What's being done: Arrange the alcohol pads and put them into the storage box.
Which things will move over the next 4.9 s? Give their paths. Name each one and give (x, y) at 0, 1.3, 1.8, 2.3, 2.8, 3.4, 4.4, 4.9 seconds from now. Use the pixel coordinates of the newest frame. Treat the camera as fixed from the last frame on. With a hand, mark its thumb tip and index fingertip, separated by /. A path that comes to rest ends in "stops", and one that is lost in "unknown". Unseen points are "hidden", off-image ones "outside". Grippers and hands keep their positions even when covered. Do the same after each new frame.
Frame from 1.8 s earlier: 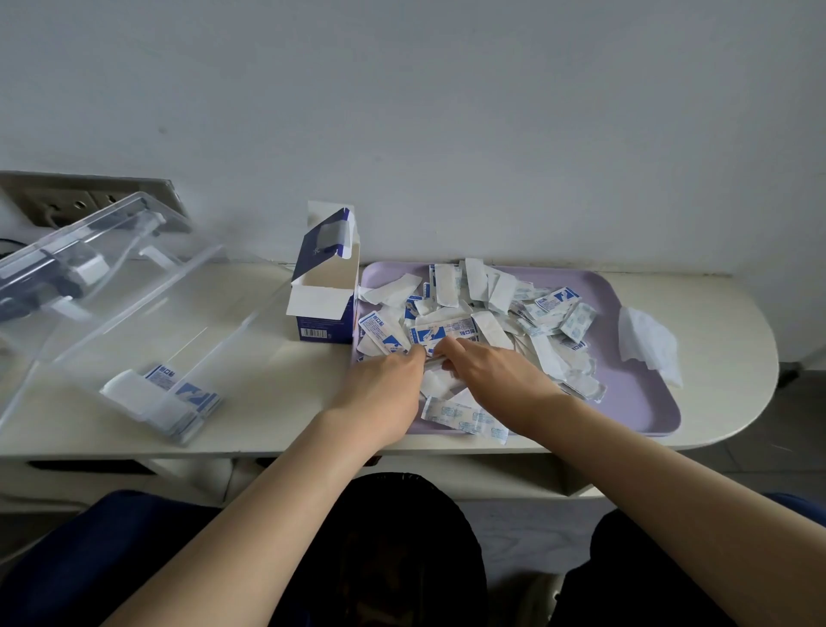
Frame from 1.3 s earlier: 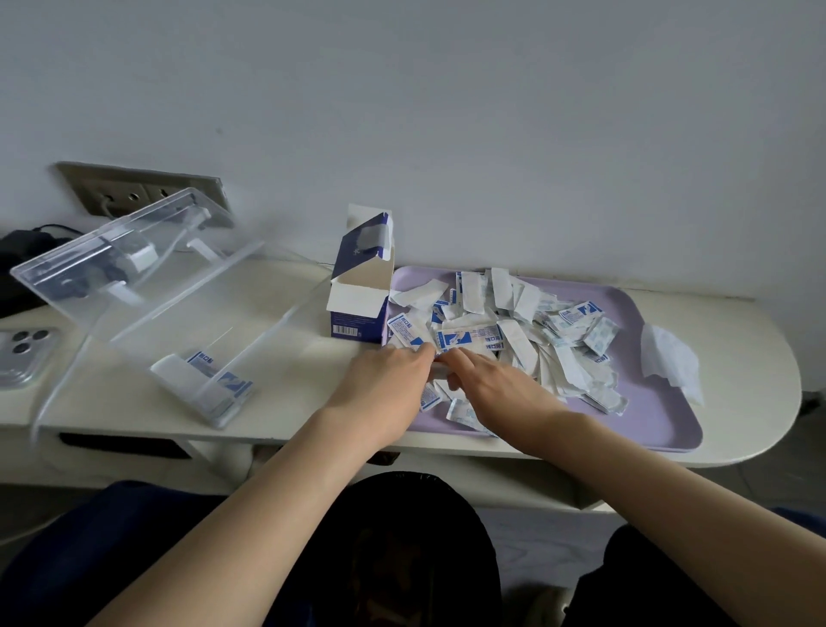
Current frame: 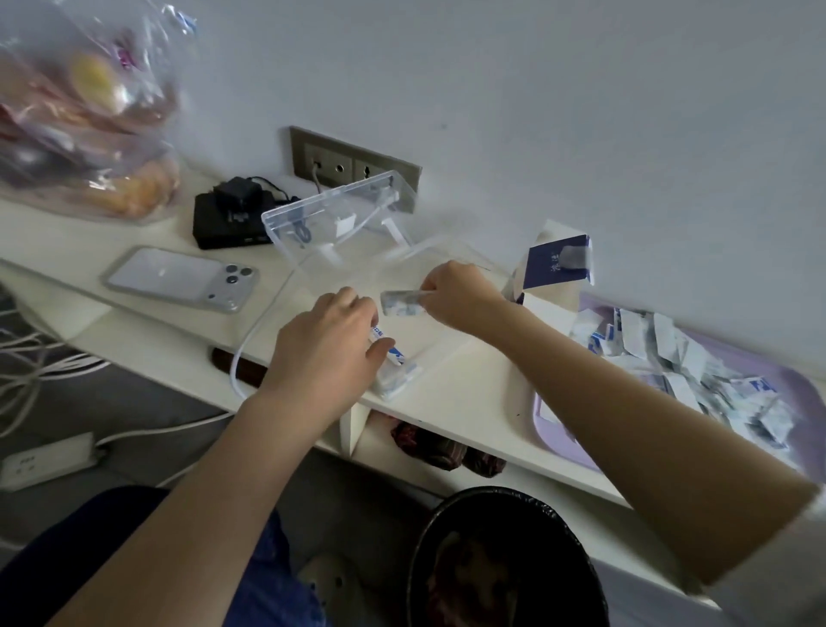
stack of alcohol pads: (404, 303) (393, 349) stops
stack of alcohol pads: hidden hidden hidden hidden hidden (665, 392) (649, 396) (638, 402)
left hand: (398, 321)/(380, 305) (396, 328)/(373, 308) (468, 330)/(447, 323) (580, 407)/(578, 384) (624, 451)/(615, 405) (580, 389)/(612, 367) (610, 387)/(607, 376) (598, 410)/(597, 393)
right hand: (427, 292)/(426, 303) (416, 313)/(419, 319) (495, 344)/(487, 327) (648, 398)/(667, 360) (633, 407)/(642, 363) (666, 389)/(647, 380) (627, 397)/(625, 386) (632, 416)/(612, 385)

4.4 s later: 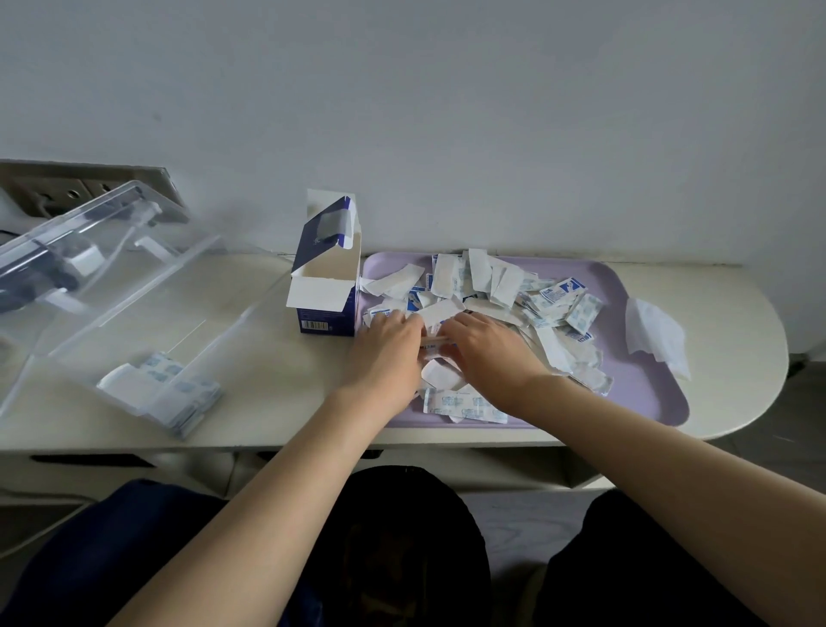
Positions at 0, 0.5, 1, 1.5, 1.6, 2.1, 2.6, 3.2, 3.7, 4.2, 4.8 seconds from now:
stack of alcohol pads: (434, 341) (434, 349) (436, 351) (426, 345) (417, 349) (365, 375) (147, 322) (180, 354) (193, 375) (176, 376) (176, 376)
left hand: (420, 340)/(417, 330) (418, 365)/(418, 348) (406, 365)/(417, 344) (386, 353)/(407, 329) (372, 348)/(401, 332) (330, 363)/(355, 367) (126, 323)/(118, 314) (105, 371)/(103, 350) (106, 371)/(100, 349) (106, 373)/(103, 352) (263, 383)/(245, 354)
right hand: (437, 344)/(438, 333) (455, 358)/(431, 335) (467, 368)/(431, 323) (450, 340)/(428, 329) (433, 347)/(422, 336) (391, 377)/(379, 367) (176, 309)/(187, 307) (183, 345)/(199, 347) (184, 353)/(192, 362) (160, 343)/(181, 341) (324, 388)/(316, 376)

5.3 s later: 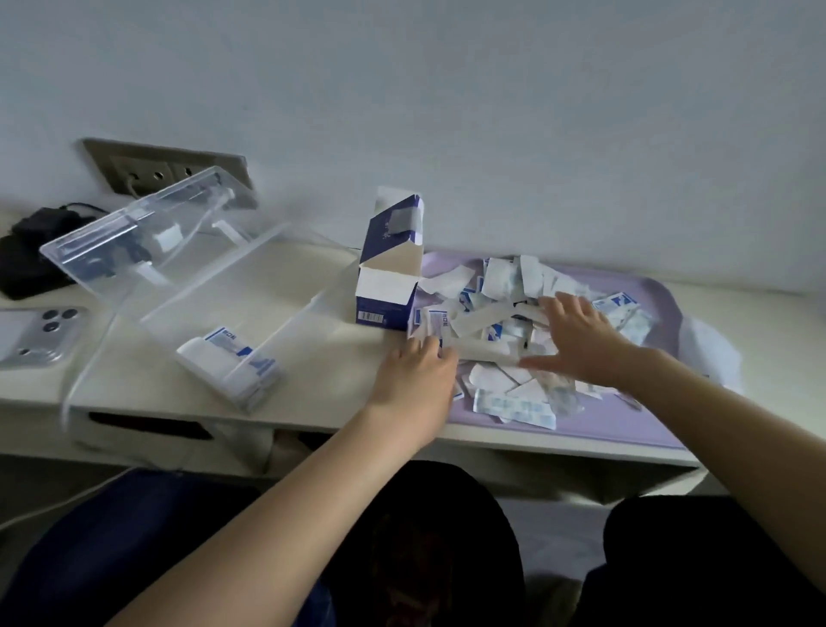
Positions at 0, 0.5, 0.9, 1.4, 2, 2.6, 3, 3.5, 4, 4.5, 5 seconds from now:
stack of alcohol pads: hidden (578, 331) (602, 327) (531, 334) (507, 362) (506, 342) (491, 341) (466, 366) (363, 323) (242, 274) (277, 326)
left hand: (445, 374)/(449, 348) (489, 377)/(494, 347) (490, 381)/(496, 350) (523, 346)/(510, 298) (473, 379)/(483, 345) (472, 355)/(487, 336) (451, 357)/(475, 334) (422, 362)/(459, 345) (295, 376)/(325, 350) (183, 311)/(166, 269) (192, 336)/(182, 318)
right hand: (516, 366)/(539, 299) (568, 356)/(584, 320) (622, 334)/(607, 331) (532, 330)/(529, 311) (550, 377)/(507, 335) (517, 344)/(504, 331) (530, 347)/(484, 320) (489, 371)/(475, 368) (367, 325)/(367, 325) (254, 268)/(261, 293) (274, 325)/(286, 318)

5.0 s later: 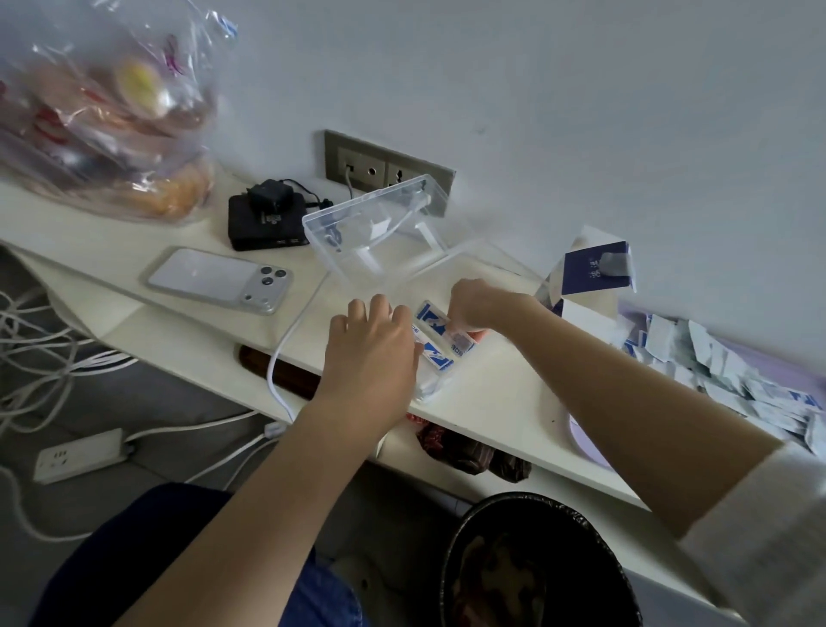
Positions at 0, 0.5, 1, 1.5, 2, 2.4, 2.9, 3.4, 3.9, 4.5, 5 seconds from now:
stack of alcohol pads: hidden hidden hidden hidden hidden hidden (694, 450) (700, 456) (694, 450) (678, 438) (678, 441)
left hand: (422, 325)/(407, 306) (420, 328)/(407, 309) (423, 327)/(405, 312) (507, 350)/(490, 328) (624, 429)/(623, 397) (683, 471)/(655, 409) (686, 476)/(663, 418) (694, 482)/(665, 438) (666, 446)/(657, 429) (641, 429)/(651, 411) (637, 423)/(656, 399)
right hand: (447, 328)/(457, 324) (438, 328)/(448, 329) (437, 302)/(445, 312) (549, 355)/(536, 344) (681, 400)/(690, 360) (700, 480)/(696, 390) (699, 465)/(688, 419) (728, 481)/(701, 420) (731, 436)/(688, 423) (717, 451)/(690, 438) (686, 443)/(675, 426)

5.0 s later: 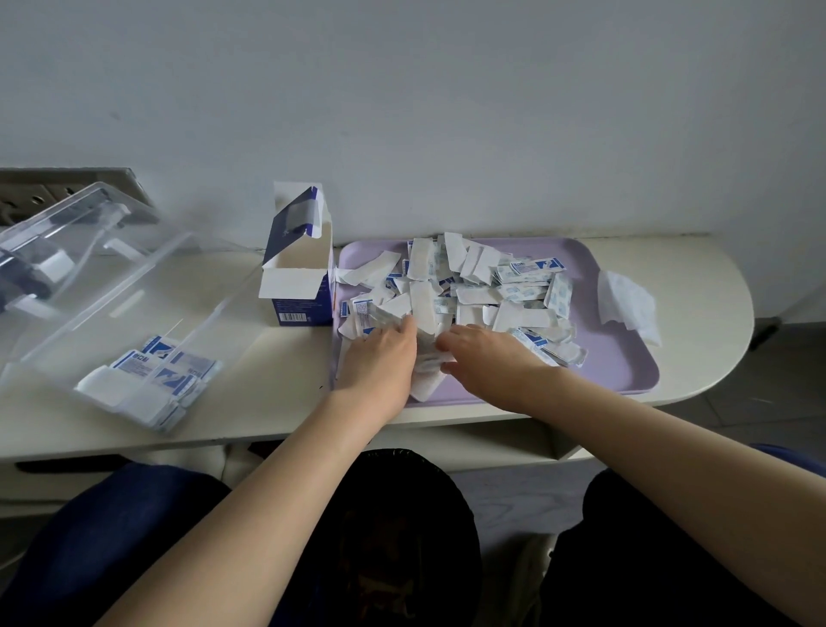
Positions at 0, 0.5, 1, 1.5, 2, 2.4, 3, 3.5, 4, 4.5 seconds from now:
stack of alcohol pads: (431, 354) (433, 357) (421, 360) (421, 343) (398, 348) (343, 355) (133, 323) (194, 315) (198, 348) (194, 352)
left hand: (395, 354)/(407, 324) (417, 349)/(413, 330) (396, 368)/(401, 351) (384, 354)/(399, 335) (363, 358)/(373, 363) (314, 345)/(325, 340) (97, 333)/(91, 329) (95, 368)/(92, 371) (103, 364)/(95, 364) (102, 365)/(97, 365)
right hand: (438, 353)/(433, 339) (431, 361)/(425, 342) (454, 367)/(421, 343) (437, 339)/(430, 332) (419, 343)/(402, 346) (345, 355)/(347, 354) (128, 318)/(139, 315) (171, 319)/(192, 302) (169, 351)/(192, 338) (167, 336)/(176, 346)

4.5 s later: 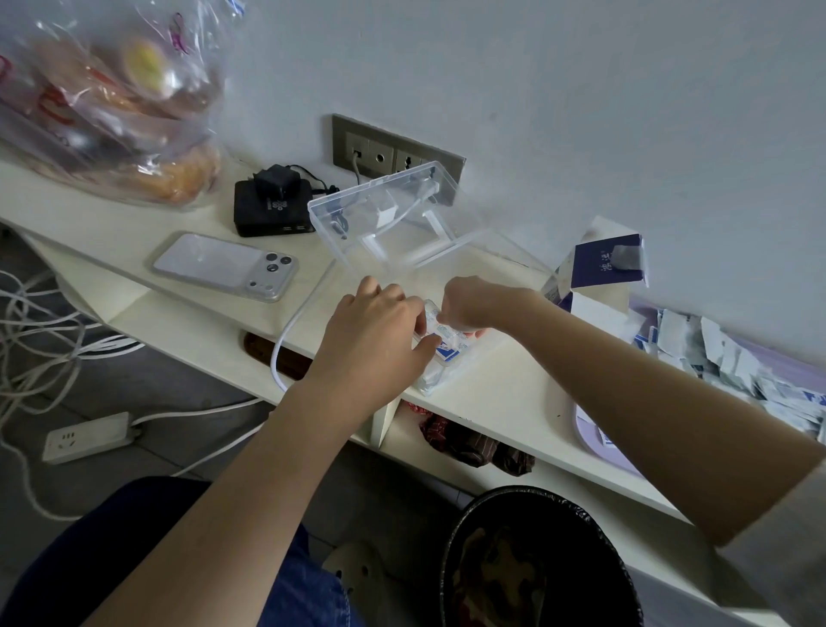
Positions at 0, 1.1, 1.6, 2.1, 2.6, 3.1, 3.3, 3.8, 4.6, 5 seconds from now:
stack of alcohol pads: hidden hidden hidden (753, 397) (697, 391) (662, 428) (657, 428) (655, 415) stops
left hand: (444, 321)/(427, 316) (554, 390)/(564, 378) (637, 427)/(626, 397) (647, 439)/(636, 402) (689, 388)/(684, 326) (644, 414)/(641, 404) (629, 417)/(627, 395) (618, 413)/(627, 405) (628, 413)/(635, 396) (619, 410)/(632, 400)
right hand: (443, 308)/(456, 321) (629, 450)/(610, 424) (692, 427)/(717, 376) (781, 405)/(791, 425) (716, 385)/(696, 376) (674, 429)/(670, 399) (679, 429)/(672, 407) (667, 426)/(654, 405) (669, 448)/(665, 420) (675, 424)/(658, 399)

